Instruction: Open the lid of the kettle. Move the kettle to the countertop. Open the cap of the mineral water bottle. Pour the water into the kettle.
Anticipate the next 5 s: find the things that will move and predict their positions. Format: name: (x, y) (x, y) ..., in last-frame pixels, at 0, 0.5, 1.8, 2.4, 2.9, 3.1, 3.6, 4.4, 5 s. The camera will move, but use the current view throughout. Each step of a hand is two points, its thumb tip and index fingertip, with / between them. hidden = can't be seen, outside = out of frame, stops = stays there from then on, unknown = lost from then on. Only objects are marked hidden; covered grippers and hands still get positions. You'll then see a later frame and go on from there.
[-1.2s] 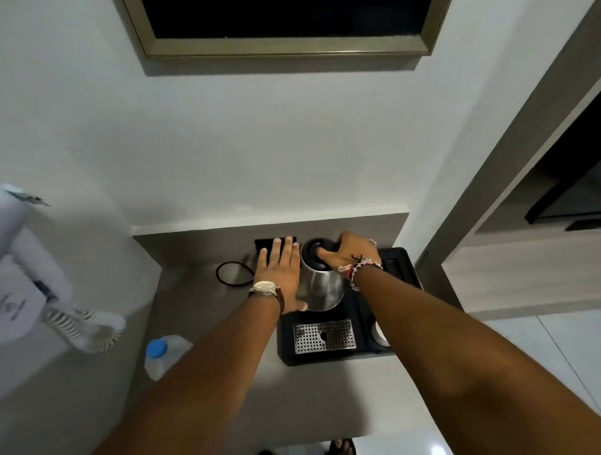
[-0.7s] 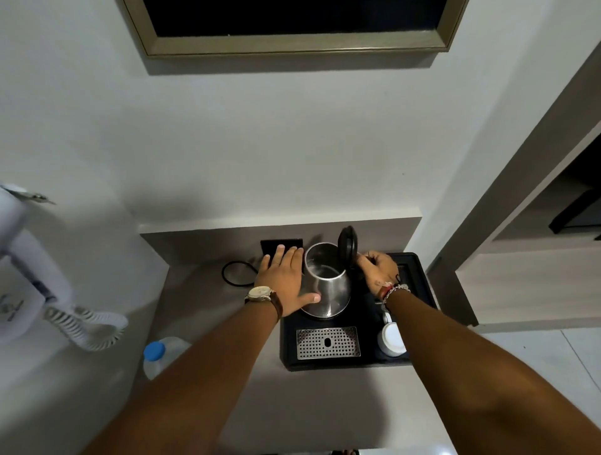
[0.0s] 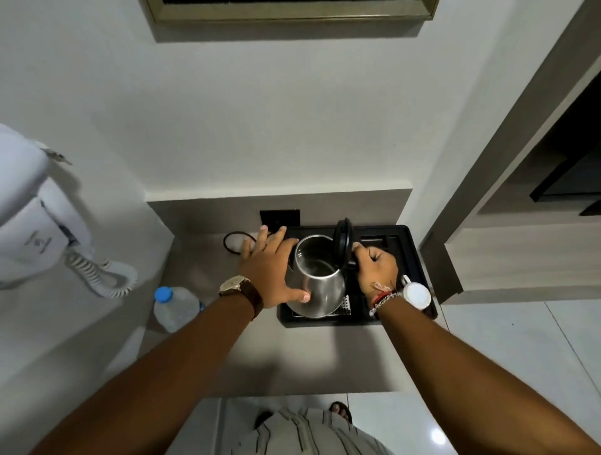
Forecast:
steel electric kettle with black lid: (318, 277) (294, 375) (274, 370) (272, 367) (274, 365) (273, 365) (275, 367) stops
clear water bottle with blue label: (178, 311) (178, 311) (178, 311) (178, 311) (178, 311) (182, 315) (203, 334) (196, 326) (205, 334)
blue bottle cap: (163, 295) (163, 295) (165, 296) (211, 356) (235, 361) stops
left hand: (309, 295)/(294, 238) (281, 408)/(270, 331) (162, 303)/(160, 278) (213, 360)/(212, 349) (238, 369)/(213, 349) (212, 339)/(159, 316) (207, 337)/(213, 311) (207, 322)/(224, 306) (215, 345)/(222, 315)
right hand: (353, 245)/(366, 271) (331, 340)/(340, 367) (266, 376)/(303, 342) (266, 380)/(303, 341) (268, 385)/(300, 330) (268, 384)/(300, 332) stops

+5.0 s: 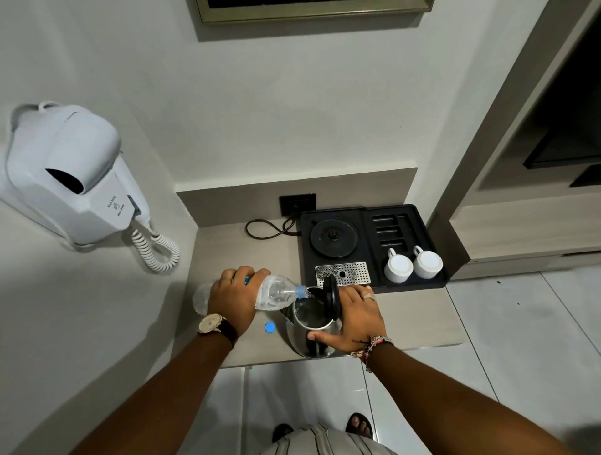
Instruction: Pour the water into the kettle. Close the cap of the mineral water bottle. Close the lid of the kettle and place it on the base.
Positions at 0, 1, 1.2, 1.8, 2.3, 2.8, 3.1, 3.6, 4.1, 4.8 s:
steel electric kettle with black lid: (313, 322) (311, 319) (312, 319) (311, 321) (311, 321) (319, 330) (320, 323) (321, 324) (329, 268) (340, 219)
clear water bottle with blue label: (246, 295) (238, 282) stops
blue bottle cap: (269, 327) (269, 327) (272, 326) (226, 251) (229, 257) stops
left hand: (255, 305)/(260, 278) (265, 338)/(249, 319) (273, 330)/(267, 314) (229, 255)/(226, 247) (236, 262)/(233, 242) (351, 301)/(351, 270) (318, 330)/(310, 273) (325, 346)/(309, 280) (339, 284)/(327, 223) (347, 226)/(334, 183)
right hand: (310, 333)/(332, 294) (309, 330)/(334, 280) (309, 332)/(335, 279) (309, 332)/(334, 280) (310, 333)/(334, 279) (313, 341)/(327, 283) (338, 300)/(340, 292) (354, 279)/(351, 308) (375, 214)/(371, 250) (369, 173)/(373, 201)

